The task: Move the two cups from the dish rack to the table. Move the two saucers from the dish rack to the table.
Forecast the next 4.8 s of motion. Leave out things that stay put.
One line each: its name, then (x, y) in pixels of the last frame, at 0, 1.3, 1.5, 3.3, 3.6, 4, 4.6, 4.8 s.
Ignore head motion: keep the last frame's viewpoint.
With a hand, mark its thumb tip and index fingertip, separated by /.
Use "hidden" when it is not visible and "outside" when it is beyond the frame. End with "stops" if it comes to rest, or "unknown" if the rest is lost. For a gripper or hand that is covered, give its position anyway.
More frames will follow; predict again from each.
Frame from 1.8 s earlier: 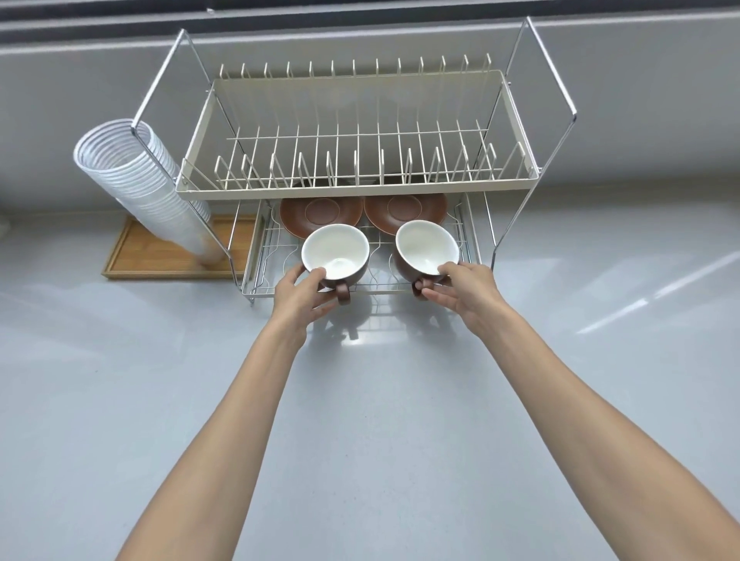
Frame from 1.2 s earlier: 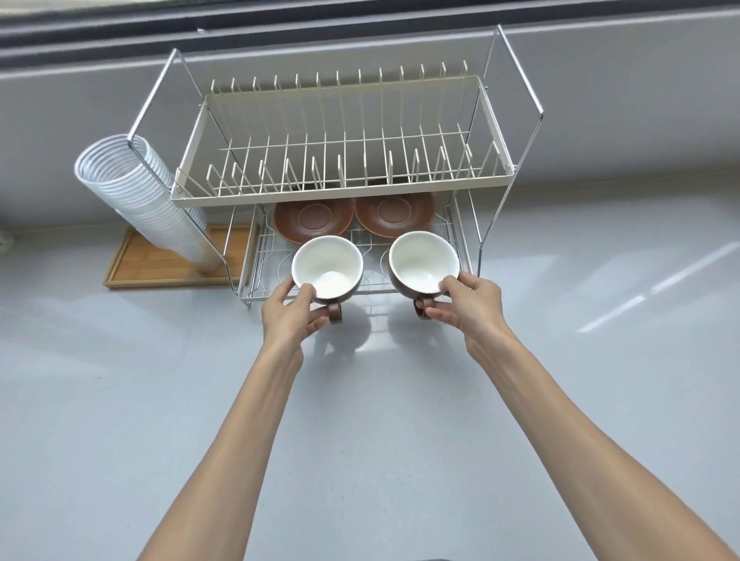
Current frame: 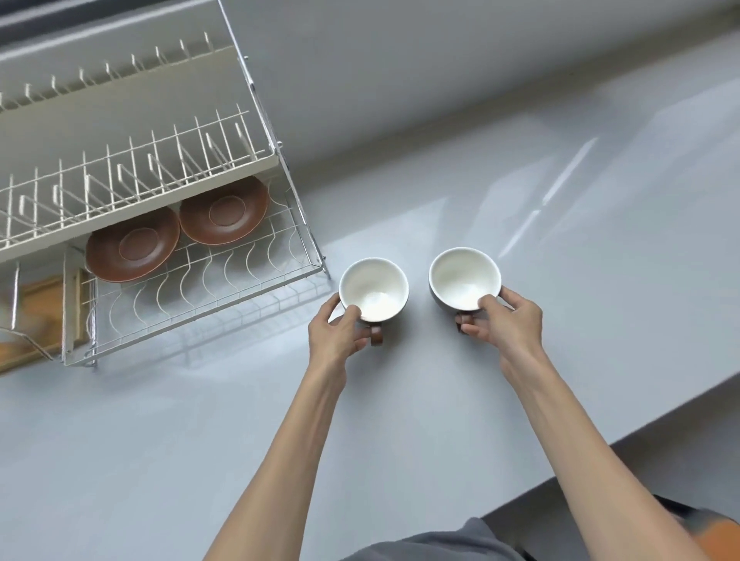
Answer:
brown saucer: (225, 211) (225, 211) (225, 211) (214, 206) (217, 212) (218, 230) (210, 284) (221, 316)
left hand: (356, 314)/(344, 291) (323, 320)/(319, 306) (273, 341)/(273, 320) (195, 242)/(203, 244) (210, 250)/(197, 245) (209, 268)/(196, 258) (198, 317)/(182, 297) (195, 347)/(188, 321)
right hand: (484, 308)/(483, 287) (443, 296)/(452, 278) (378, 310)/(387, 283) (240, 198)/(254, 197) (243, 191)/(250, 194) (242, 201)/(256, 191) (247, 249)/(257, 241) (262, 280)/(274, 276)

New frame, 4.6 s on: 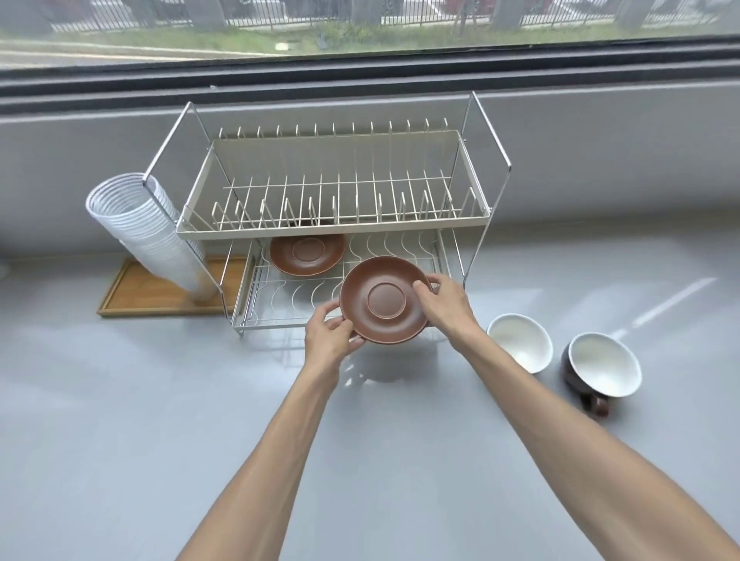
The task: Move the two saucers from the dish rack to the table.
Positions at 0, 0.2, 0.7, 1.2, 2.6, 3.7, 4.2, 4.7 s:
brown saucer: (385, 301) (392, 329) (443, 413) (554, 480) (609, 501) (610, 491) stops
left hand: (356, 325)/(345, 304) (352, 349)/(348, 326) (396, 398)/(400, 395) (501, 444)/(506, 449) (557, 471)/(544, 460) (315, 362)/(302, 331) (296, 298)/(282, 276) (288, 246)/(276, 244)
right hand: (418, 282)/(417, 278) (426, 312)/(426, 311) (484, 391)/(482, 389) (594, 466)/(584, 464) (633, 497)/(651, 488) (377, 352)/(383, 316) (347, 292)/(353, 265) (327, 249)/(339, 237)

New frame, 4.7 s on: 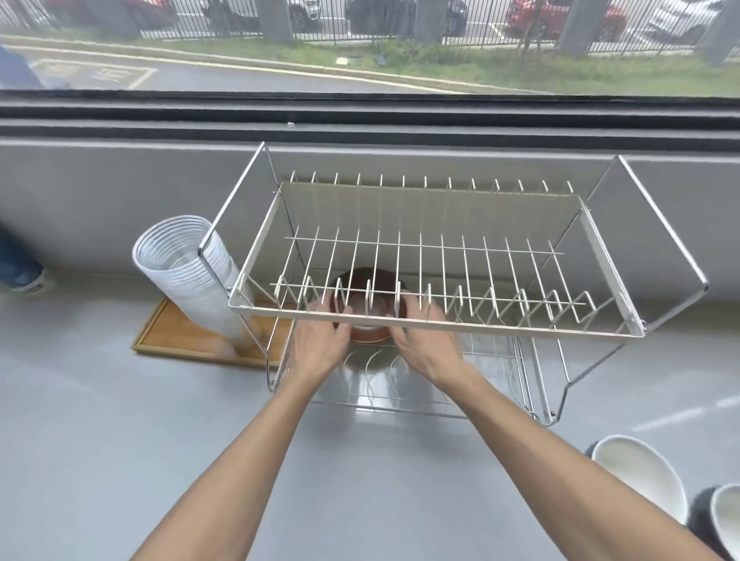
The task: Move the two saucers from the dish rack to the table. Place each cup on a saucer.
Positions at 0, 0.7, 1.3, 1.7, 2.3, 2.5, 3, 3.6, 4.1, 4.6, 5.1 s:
brown cup with white inside: (725, 518) (725, 518) (725, 518) (725, 518) (725, 518) (725, 518) (725, 518) (725, 518) (725, 518) (725, 518) (739, 529)
brown saucer: (370, 307) (367, 313) (393, 356) (434, 426) outside outside outside outside stops
left hand: (349, 307)/(333, 298) (338, 290)/(316, 287) (363, 329)/(343, 316) (408, 396)/(381, 367) (496, 532)/(465, 483) (520, 559)/(487, 510) outside/(513, 554) outside/(515, 553) outside outside outside/(715, 519)
right hand: (393, 316)/(406, 298) (385, 301)/(400, 298) (416, 333)/(429, 320) (470, 407)/(485, 375) outside/(578, 518) outside/(601, 553) outside outside outside outside outside

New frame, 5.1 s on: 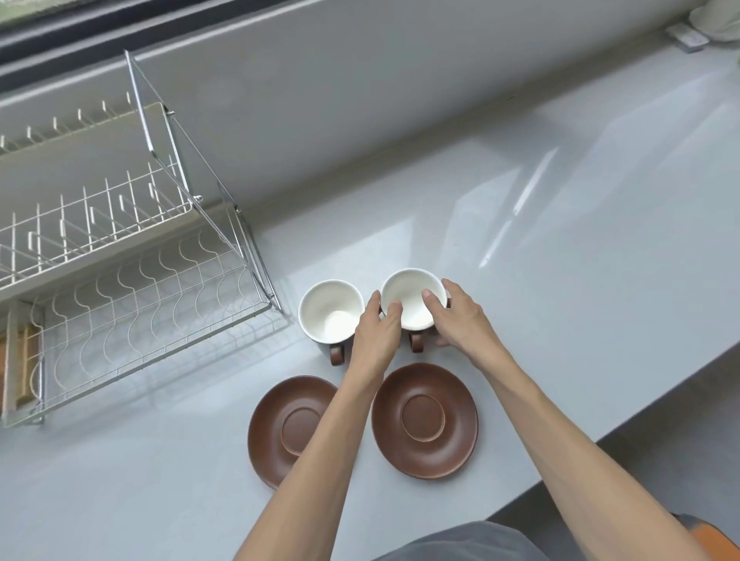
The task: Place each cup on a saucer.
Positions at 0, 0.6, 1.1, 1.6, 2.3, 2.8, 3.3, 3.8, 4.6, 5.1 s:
brown cup with white inside: (331, 313) (331, 313) (331, 313) (331, 313) (331, 313) (331, 313) (331, 313) (331, 313) (319, 336) (293, 417)
brown cup with white inside: (414, 300) (422, 300) (425, 380) (429, 426) (429, 429) (417, 433) stops
left hand: (399, 305)/(389, 303) (397, 300)/(387, 285) (392, 373)/(390, 356) (393, 413)/(395, 396) (400, 417)/(397, 401) (350, 377)/(346, 355) (301, 340)/(286, 310) (313, 317)/(293, 296) (303, 339)/(293, 319) (264, 444)/(268, 400)
right hand: (425, 291)/(441, 281) (447, 288)/(443, 283) (451, 369)/(448, 355) (453, 413)/(452, 396) (452, 411)/(455, 396) (414, 357)/(426, 331) (352, 322)/(360, 284) (333, 307)/(357, 277) (326, 320)/(352, 302) (298, 406)/(327, 373)

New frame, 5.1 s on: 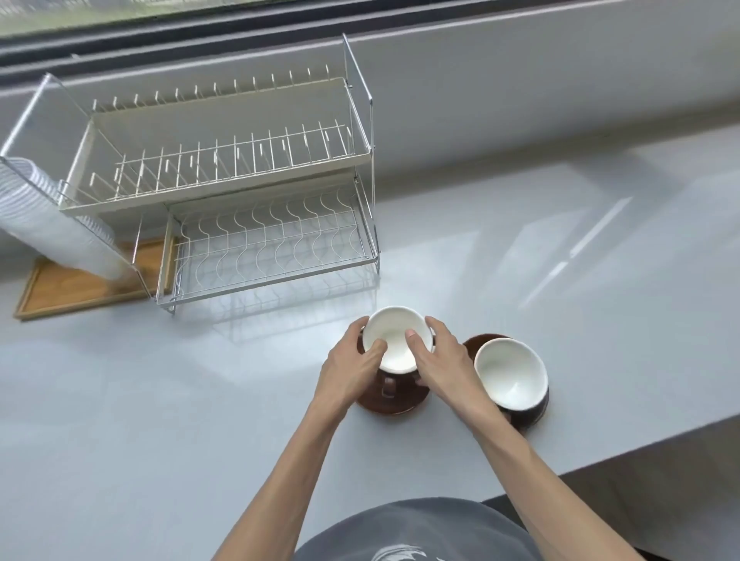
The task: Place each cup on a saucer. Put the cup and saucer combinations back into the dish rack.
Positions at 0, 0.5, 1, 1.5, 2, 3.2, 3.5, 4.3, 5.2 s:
brown cup with white inside: (397, 341) (387, 358) (387, 359) (388, 359) (388, 360) (315, 264) (305, 234) (303, 201) (307, 204)
brown saucer: (392, 383) (392, 383) (392, 383) (392, 383) (388, 375) (324, 287) (312, 257) (310, 221) (312, 220)
left hand: (385, 345)/(380, 322) (371, 370)/(365, 331) (373, 374)/(367, 334) (351, 348)/(351, 336) (360, 340)/(366, 337) (279, 260)/(285, 256) (273, 232)/(280, 230) (287, 201)/(284, 198) (305, 254)/(306, 247)
right hand: (407, 330)/(424, 317) (396, 351)/(411, 333) (399, 353)/(413, 335) (422, 350)/(419, 338) (419, 347)/(413, 346) (343, 242)/(333, 252) (335, 216)/(327, 232) (337, 194)/(328, 199) (330, 244)/(332, 242)

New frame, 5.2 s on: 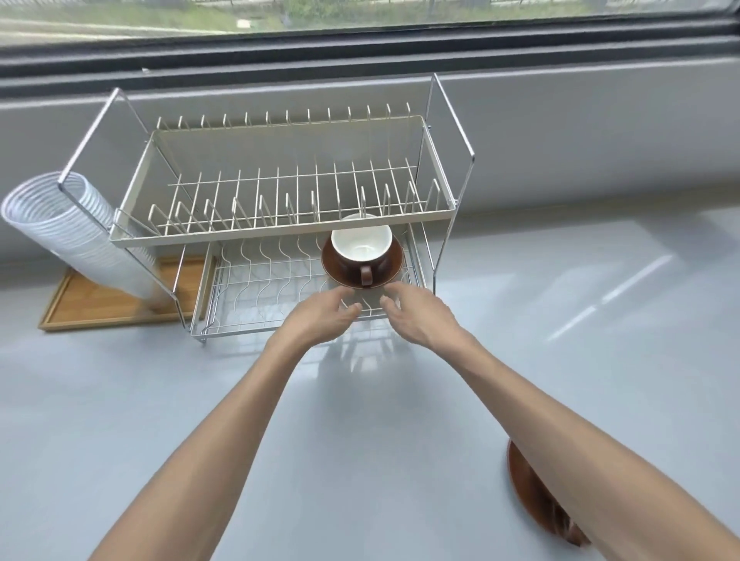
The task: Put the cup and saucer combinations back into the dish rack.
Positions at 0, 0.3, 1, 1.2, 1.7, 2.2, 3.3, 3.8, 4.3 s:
brown cup with white inside: (567, 520) (567, 520) (567, 520) (567, 520) (617, 493) (594, 489) (352, 407) (275, 325) (249, 271)
brown saucer: (534, 488) (534, 488) (534, 488) (534, 488) (560, 485) (545, 484) (364, 408) (297, 343) (270, 298)
left hand: (358, 303)/(356, 292) (374, 352)/(365, 324) (513, 449)/(493, 401) (544, 458)/(518, 413) (558, 451)/(530, 429) (537, 445)/(532, 435) (322, 384)/(329, 369) (248, 317)/(259, 308) (222, 269)/(234, 263)
right hand: (388, 297)/(386, 291) (414, 347)/(420, 320) (573, 465)/(591, 434) (608, 475)/(624, 450) (637, 479)/(612, 456) (614, 469)/(585, 465) (395, 364)/(379, 366) (324, 298)/(314, 312) (292, 251)/(283, 267)

